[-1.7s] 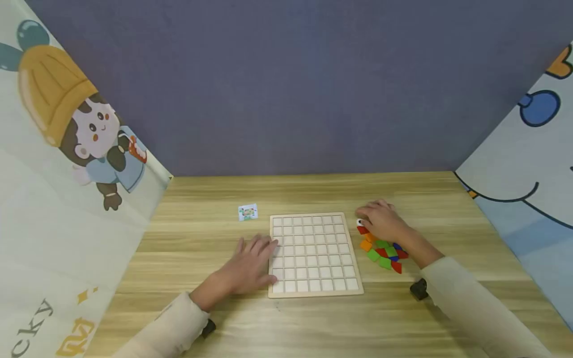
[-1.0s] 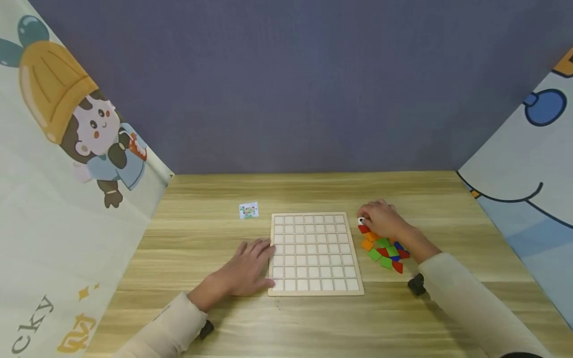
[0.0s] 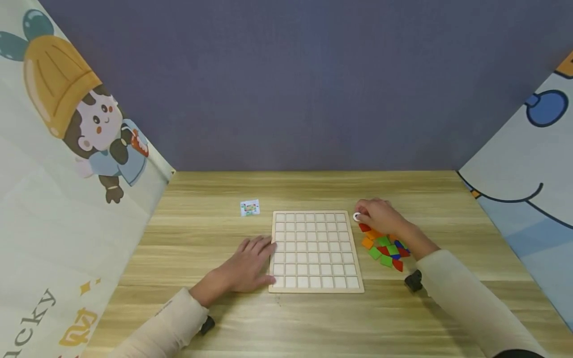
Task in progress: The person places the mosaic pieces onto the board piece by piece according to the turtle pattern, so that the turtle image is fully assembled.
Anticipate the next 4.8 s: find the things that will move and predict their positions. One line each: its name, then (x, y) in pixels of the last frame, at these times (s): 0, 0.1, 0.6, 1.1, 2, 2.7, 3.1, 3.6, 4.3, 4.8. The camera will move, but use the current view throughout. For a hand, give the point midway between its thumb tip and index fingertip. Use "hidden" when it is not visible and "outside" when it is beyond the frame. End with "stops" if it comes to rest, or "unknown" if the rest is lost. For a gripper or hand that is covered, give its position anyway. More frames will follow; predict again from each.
white eye tile with black dot: (356, 216) (354, 215) (341, 216) (325, 219) (292, 222) (280, 225) stops
right hand: (359, 216) (357, 215) (345, 215) (329, 217) (297, 221) (283, 225) (282, 225) (283, 224) (295, 220) (311, 217)

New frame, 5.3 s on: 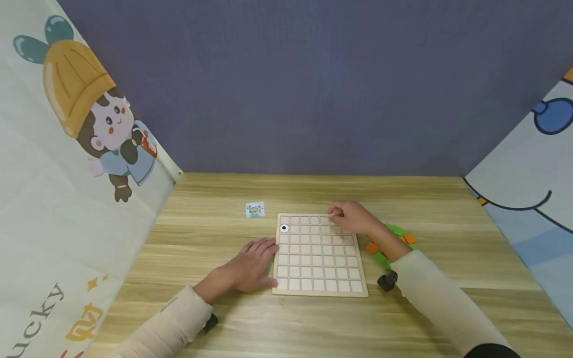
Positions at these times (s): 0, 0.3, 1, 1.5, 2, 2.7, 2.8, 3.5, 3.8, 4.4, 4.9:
green square tile: (391, 228) (391, 228) (391, 228) (391, 228) (387, 227) (390, 226) (389, 226) (381, 222) (371, 219) (348, 221) (330, 227)
right hand: (332, 217) (343, 218) (372, 218) (388, 226) (390, 230) (392, 230) (393, 229) (387, 221) (376, 218) (353, 218) (334, 225)

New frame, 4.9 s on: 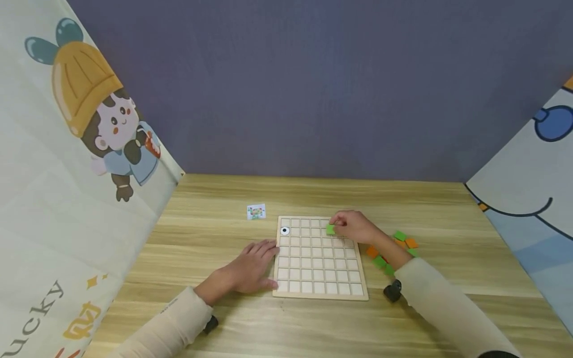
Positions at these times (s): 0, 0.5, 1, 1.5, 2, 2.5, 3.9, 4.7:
green square tile: (330, 230) (311, 231) (295, 233) (285, 238) stops
right hand: (334, 228) (315, 229) (298, 232) (289, 237) (287, 240) (289, 239) (325, 228) (356, 226)

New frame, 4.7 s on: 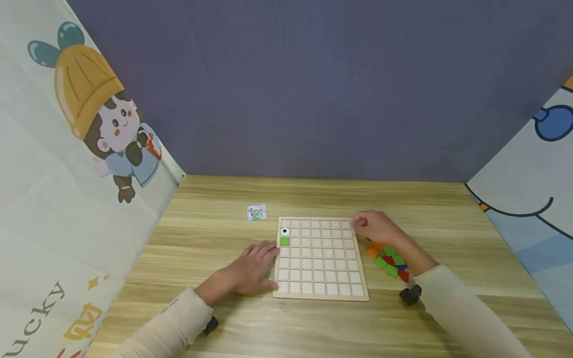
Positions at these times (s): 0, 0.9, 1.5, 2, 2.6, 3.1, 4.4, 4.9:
red quarter-circle tile: hidden (368, 235) (368, 234) (369, 234) (364, 227) (348, 226) (305, 229) (295, 232)
right hand: (356, 227) (369, 238) (370, 239) (370, 239) (366, 231) (349, 225) (306, 227) (296, 229)

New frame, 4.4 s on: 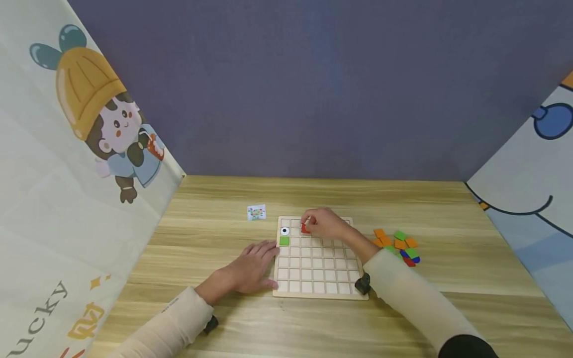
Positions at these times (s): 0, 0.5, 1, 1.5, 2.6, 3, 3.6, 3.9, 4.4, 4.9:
red quarter-circle tile: (305, 229) (295, 231) stops
right hand: (306, 227) (296, 229) (295, 230) (296, 231) (322, 227) (336, 233) (360, 250) (372, 259) (379, 266) (378, 267)

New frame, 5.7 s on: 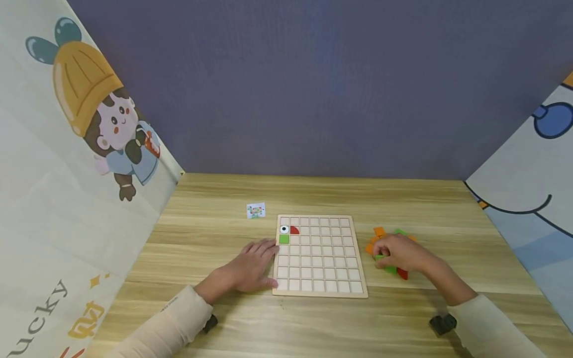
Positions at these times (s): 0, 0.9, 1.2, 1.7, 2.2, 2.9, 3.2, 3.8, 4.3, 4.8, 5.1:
green square tile: (379, 258) (363, 245) (349, 239) (336, 238) (321, 237) (304, 233) (298, 236) (293, 239) (293, 238) (294, 246) (294, 246)
right hand: (381, 265) (365, 248) (351, 245) (338, 241) (324, 237) (306, 233) (300, 235) (295, 239) (296, 239) (299, 244) (308, 241)

